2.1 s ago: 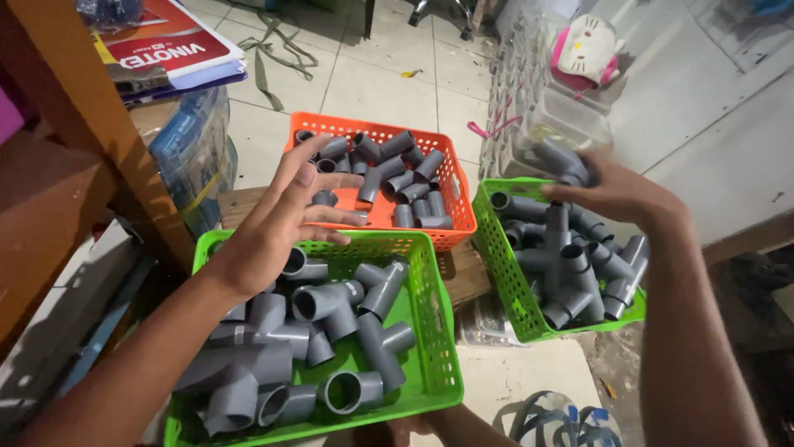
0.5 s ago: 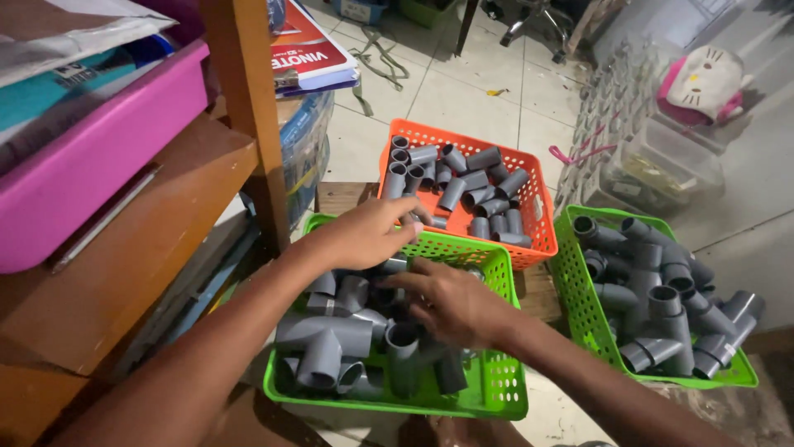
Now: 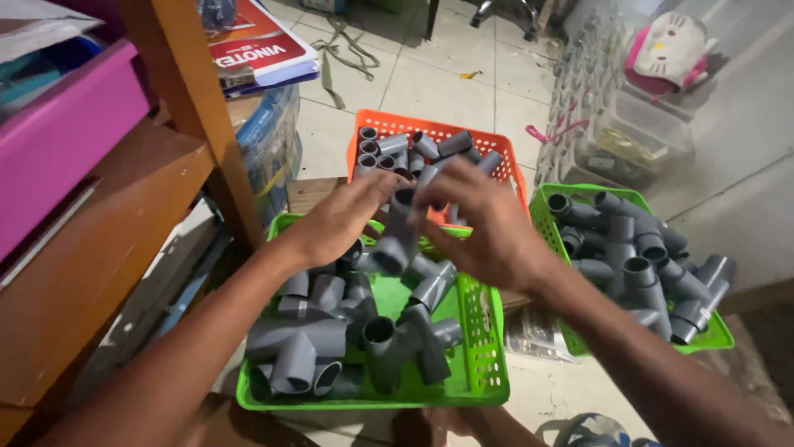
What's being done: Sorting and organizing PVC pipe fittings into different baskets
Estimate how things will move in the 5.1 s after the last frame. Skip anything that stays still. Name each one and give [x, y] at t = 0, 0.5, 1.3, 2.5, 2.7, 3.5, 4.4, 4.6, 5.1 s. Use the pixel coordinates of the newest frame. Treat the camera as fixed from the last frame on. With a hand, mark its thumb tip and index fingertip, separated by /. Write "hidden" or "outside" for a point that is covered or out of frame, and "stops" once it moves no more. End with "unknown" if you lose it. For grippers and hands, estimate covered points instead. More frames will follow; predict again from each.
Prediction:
gray PVC tee fitting: [397, 233] [384, 180] [375, 187] [376, 192] [370, 189] [369, 194] [353, 192] [347, 190] [346, 186]
short gray PVC pipe piece: hidden hidden [457, 159] [393, 162] [382, 160] [379, 156] [337, 151] [326, 151] [320, 151]
short gray PVC pipe piece: hidden hidden hidden hidden hidden [456, 175] [423, 140] [397, 155] [378, 160]
left hand: [383, 178]/[409, 179] [388, 161]/[388, 185] [388, 177]/[384, 180] [396, 184]/[377, 156] [388, 182]/[370, 140] [378, 175]/[371, 148] [347, 158]/[332, 151] [342, 150]/[319, 150] [347, 151]/[316, 144]
right hand: [417, 226]/[415, 210] [417, 142]/[414, 130] [444, 192]/[437, 170] [390, 134]/[374, 139] [384, 147]/[363, 123] [445, 200]/[451, 159] [434, 127]/[443, 127] [409, 151]/[410, 135] [375, 176]/[392, 112]

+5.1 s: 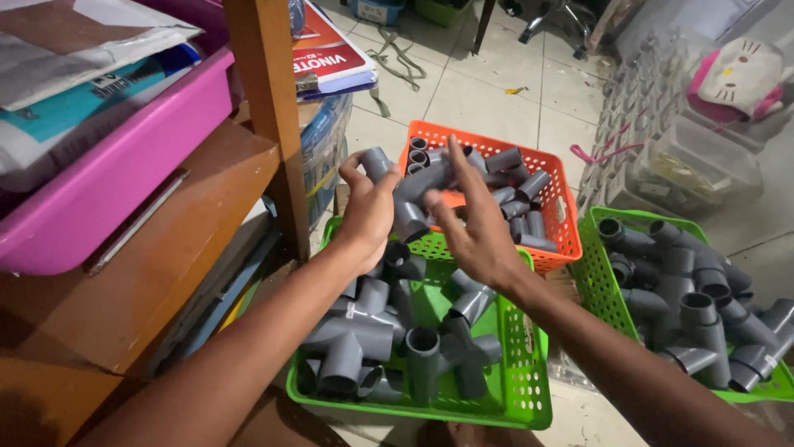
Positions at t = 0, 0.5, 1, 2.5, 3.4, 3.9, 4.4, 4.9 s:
gray PVC tee fitting: [399, 199] [418, 188] [425, 190] [415, 173] [474, 154] outside [758, 278] [752, 297]
short gray PVC pipe piece: [433, 176] [441, 148] [420, 149] [392, 134] hidden hidden hidden hidden
left hand: [403, 165]/[371, 155] [394, 145]/[374, 135] [430, 185]/[411, 134] [411, 158]/[383, 125] [435, 173]/[449, 132] [467, 204]/[470, 165] [461, 202]/[466, 176] [462, 235]/[471, 223]
right hand: [432, 192]/[454, 131] [426, 229]/[455, 116] [447, 208]/[438, 125] [478, 146]/[476, 121] [441, 153]/[475, 125] [764, 240]/outside [736, 303]/[750, 247] [770, 276]/[784, 248]

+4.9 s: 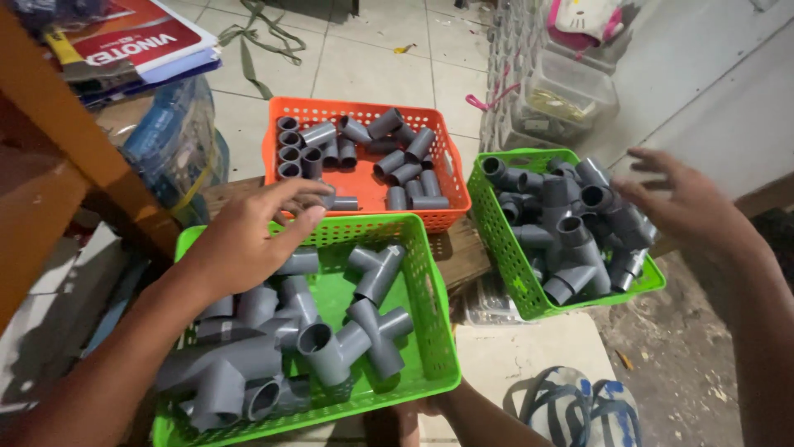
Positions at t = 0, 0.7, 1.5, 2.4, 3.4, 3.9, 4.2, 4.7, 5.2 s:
gray PVC tee fitting: [378, 335] [383, 342] [325, 198] [233, 153] [225, 147] [237, 153] [227, 151] [222, 151] [252, 166]
short gray PVC pipe piece: hidden hidden hidden [321, 177] [298, 119] [281, 136] [264, 115] [251, 111] [300, 157]
short gray PVC pipe piece: hidden hidden hidden hidden hidden hidden hidden [306, 172] [295, 78]
left hand: [317, 213]/[330, 197] [321, 240]/[329, 223] [310, 208]/[322, 171] [224, 129]/[239, 149] [214, 122]/[230, 141] [223, 125]/[241, 146] [206, 122]/[229, 142] [197, 121]/[223, 145] [248, 129]/[276, 160]
right hand: [617, 185]/[627, 156] [379, 352]/[348, 296] [339, 177]/[359, 171] [305, 196]/[314, 176] [320, 97]/[301, 112] [293, 96]/[274, 95] [295, 161]/[295, 141] [293, 176]/[291, 177] [316, 52]/[311, 62]

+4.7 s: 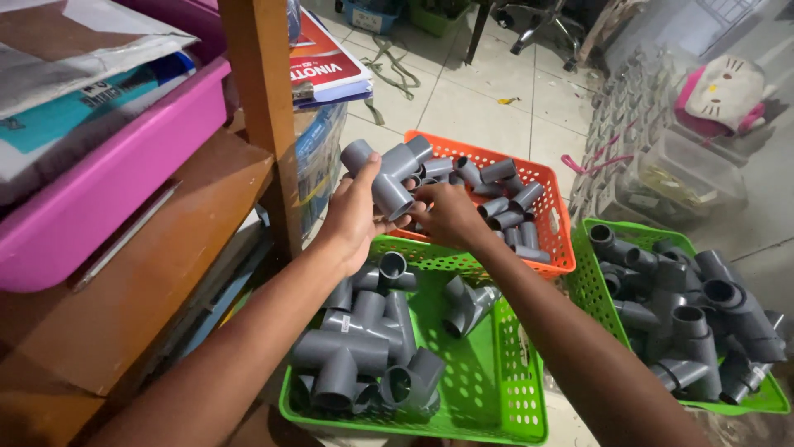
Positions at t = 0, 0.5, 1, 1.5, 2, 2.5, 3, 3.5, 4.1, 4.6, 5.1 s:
gray PVC tee fitting: [382, 178] [413, 198] [417, 202] [387, 181] [380, 184] [369, 175] [363, 171] [382, 175] [416, 183] [537, 239] [680, 350]
short gray PVC pipe piece: [417, 150] [458, 199] [462, 216] [426, 166] [420, 175] [401, 148] [390, 142] [409, 145] hidden hidden hidden
short gray PVC pipe piece: [426, 205] [456, 129] [430, 142] [371, 139] [365, 154] [333, 150] [323, 156] [338, 161] hidden hidden hidden
short gray PVC pipe piece: hidden hidden hidden hidden [441, 205] [443, 150] [393, 197] [417, 196] hidden hidden hidden
left hand: [378, 152]/[380, 172] [430, 170]/[429, 196] [448, 181]/[435, 204] [381, 147]/[404, 181] [380, 161]/[363, 152] [355, 146]/[321, 151] [363, 127]/[318, 147] [375, 135]/[330, 153] [406, 178]/[362, 149] [492, 261]/[498, 198] [475, 235]/[475, 189]
right hand: [414, 206]/[410, 206] [483, 112]/[472, 118] [444, 122]/[428, 117] [434, 182]/[430, 169] [432, 217]/[435, 184] [456, 161]/[471, 140] [402, 218]/[383, 213] [409, 206]/[401, 189] [417, 234]/[406, 144] [536, 274]/[550, 215] [662, 371]/[689, 331]

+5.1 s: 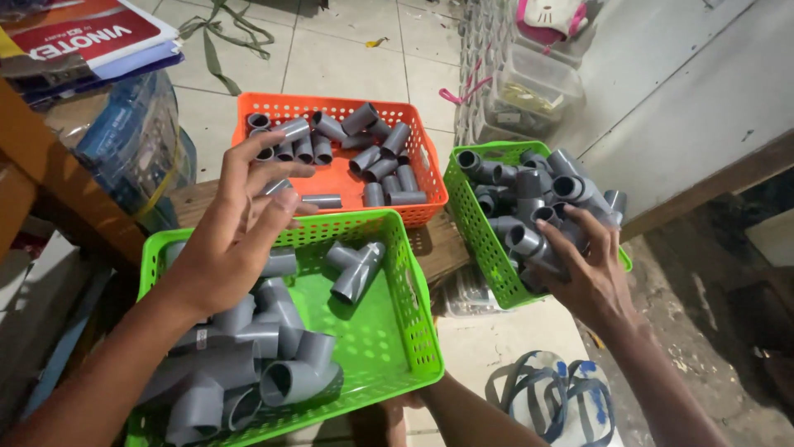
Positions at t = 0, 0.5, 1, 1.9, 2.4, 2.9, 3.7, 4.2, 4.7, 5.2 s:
gray PVC tee fitting: [546, 246] [563, 246] [560, 137] [527, 166] [516, 157] [505, 158] stops
gray PVC tee fitting: [275, 263] [275, 263] [275, 263] [275, 263] [275, 263] [275, 263] [275, 263] [271, 255] [277, 219] [231, 160]
left hand: [289, 195]/[286, 141] [290, 199]/[289, 148] [287, 198]/[285, 147] [295, 202]/[297, 155] [295, 202]/[298, 158] [289, 200]/[286, 158] [250, 202]/[257, 186] [254, 203]/[262, 185] [244, 168]/[258, 188] [249, 154]/[236, 160]
right hand: [535, 269]/[543, 228] [547, 266]/[564, 229] [546, 151]/[554, 144] [519, 168]/[522, 157] [531, 153]/[522, 152] [469, 121]/[461, 112] [264, 281]/[257, 254] [274, 286]/[260, 257] [279, 201]/[281, 203] [276, 159]/[271, 171]

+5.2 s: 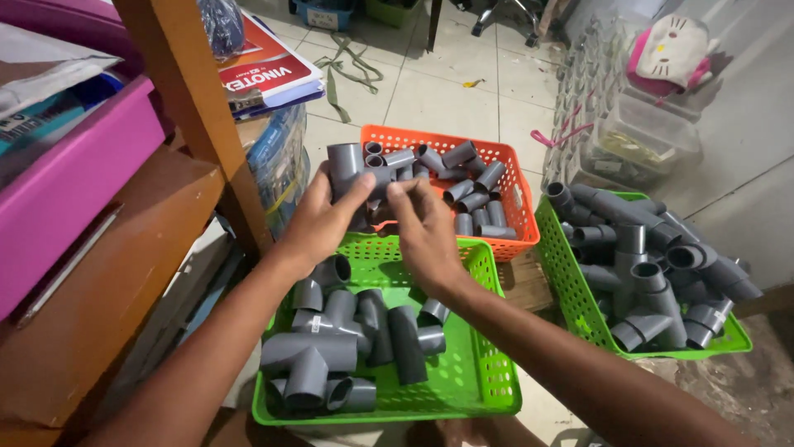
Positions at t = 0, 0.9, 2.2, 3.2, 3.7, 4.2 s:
gray PVC tee fitting: [356, 181] [371, 196] [335, 174] [336, 171] [338, 174] [334, 181]
short gray PVC pipe piece: [459, 191] [456, 190] [377, 154] [378, 156] [357, 165] [301, 151]
left hand: [379, 179]/[365, 182] [394, 215]/[368, 181] [347, 150]/[320, 154] [349, 157]/[310, 142] [373, 176]/[305, 138] [328, 154]/[334, 178]
right hand: [395, 185]/[387, 194] [444, 219]/[439, 194] [393, 142]/[395, 129] [384, 158]/[393, 135] [386, 165]/[365, 123] [385, 200]/[371, 189]

